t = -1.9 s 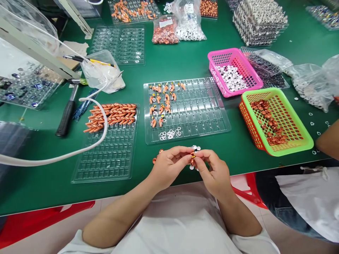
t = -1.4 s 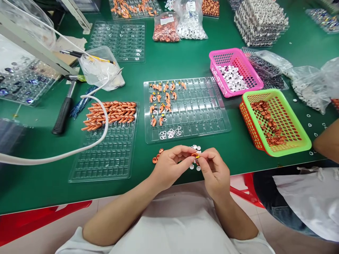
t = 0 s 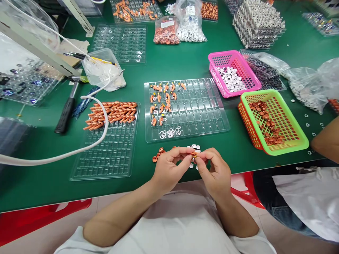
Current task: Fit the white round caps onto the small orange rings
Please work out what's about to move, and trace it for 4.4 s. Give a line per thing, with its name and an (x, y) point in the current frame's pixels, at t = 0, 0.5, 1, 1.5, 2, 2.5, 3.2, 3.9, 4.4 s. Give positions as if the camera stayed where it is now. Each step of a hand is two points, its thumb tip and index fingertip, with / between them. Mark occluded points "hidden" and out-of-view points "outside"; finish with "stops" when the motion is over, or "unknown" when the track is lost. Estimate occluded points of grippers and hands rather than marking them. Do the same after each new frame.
left hand: (193, 156)/(195, 153) (192, 157)/(195, 153) (193, 159)/(197, 153) (194, 161)/(198, 156) (191, 157)/(194, 153) (190, 159)/(193, 154) (187, 158)/(192, 154) (186, 158)/(192, 154) (191, 152)/(192, 151)
right hand: (199, 159)/(197, 160) (197, 159)/(195, 160) (199, 157)/(197, 158) (198, 158)/(196, 160) (196, 158)/(193, 159) (196, 158)/(193, 159) (194, 158)/(191, 158) (194, 158)/(192, 160) (199, 153)/(195, 149)

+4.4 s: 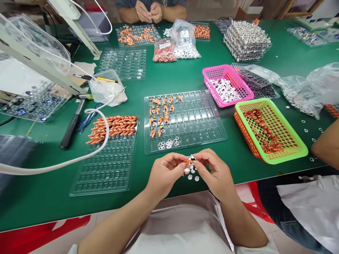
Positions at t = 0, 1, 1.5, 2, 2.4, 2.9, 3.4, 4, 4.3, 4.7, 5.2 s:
small orange plastic part with round cap: (188, 166) (189, 164) (191, 164) (192, 165) (190, 168) (191, 170) (190, 170) (190, 170) (188, 166) (192, 162) (194, 162)

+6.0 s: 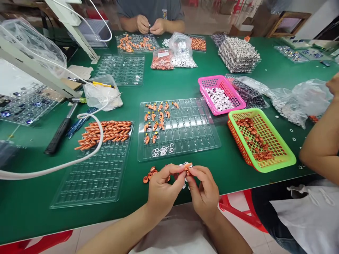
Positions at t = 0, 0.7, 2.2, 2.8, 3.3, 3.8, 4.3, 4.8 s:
small orange plastic part with round cap: (188, 170) (188, 169) (188, 177) (188, 178) stops
left hand: (184, 173)/(187, 171) (183, 173)/(189, 168) (183, 178)/(190, 177) (182, 180)/(190, 178) (180, 178)/(192, 178) (180, 180)/(192, 181) (179, 180)/(189, 181) (178, 180)/(188, 181)
right hand: (191, 178)/(189, 171) (190, 177)/(187, 171) (192, 180)/(187, 175) (190, 182)/(187, 176) (191, 182)/(188, 176) (190, 183)/(189, 177) stops

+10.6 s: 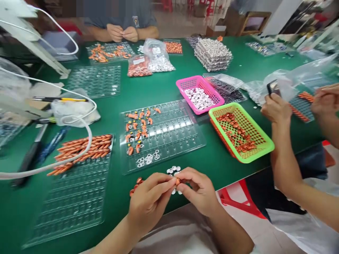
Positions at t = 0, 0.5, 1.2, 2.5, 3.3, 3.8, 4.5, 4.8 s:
small orange plastic part with round cap: (177, 182) (175, 181) (174, 183) (171, 179) (169, 179) (170, 178) (173, 175) (173, 176)
left hand: (172, 184)/(179, 183) (169, 184)/(177, 182) (169, 184)/(174, 182) (171, 180)/(171, 177) (166, 182)/(168, 180) (166, 179)/(170, 177) (170, 178)/(174, 173) (171, 178)/(175, 175)
right hand: (179, 187)/(175, 178) (177, 186)/(173, 178) (177, 187)/(174, 179) (177, 180)/(171, 176) (173, 181)/(170, 181) (173, 182)/(171, 179) stops

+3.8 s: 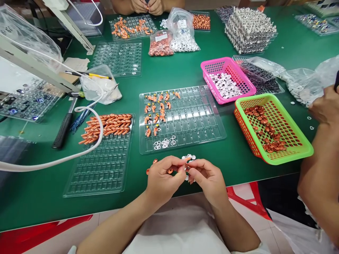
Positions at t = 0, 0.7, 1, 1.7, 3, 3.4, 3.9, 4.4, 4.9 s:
small orange plastic part with round cap: (187, 167) (191, 164) (191, 165) (190, 167) (189, 178) stops
left hand: (184, 167)/(187, 165) (188, 166)/(192, 162) (189, 167)/(193, 165) (190, 170)/(192, 167) (182, 177)/(190, 180) stops
right hand: (190, 170)/(188, 167) (194, 170)/(191, 165) (193, 171)/(188, 165) (194, 173)/(190, 164) (192, 181)/(190, 173) stops

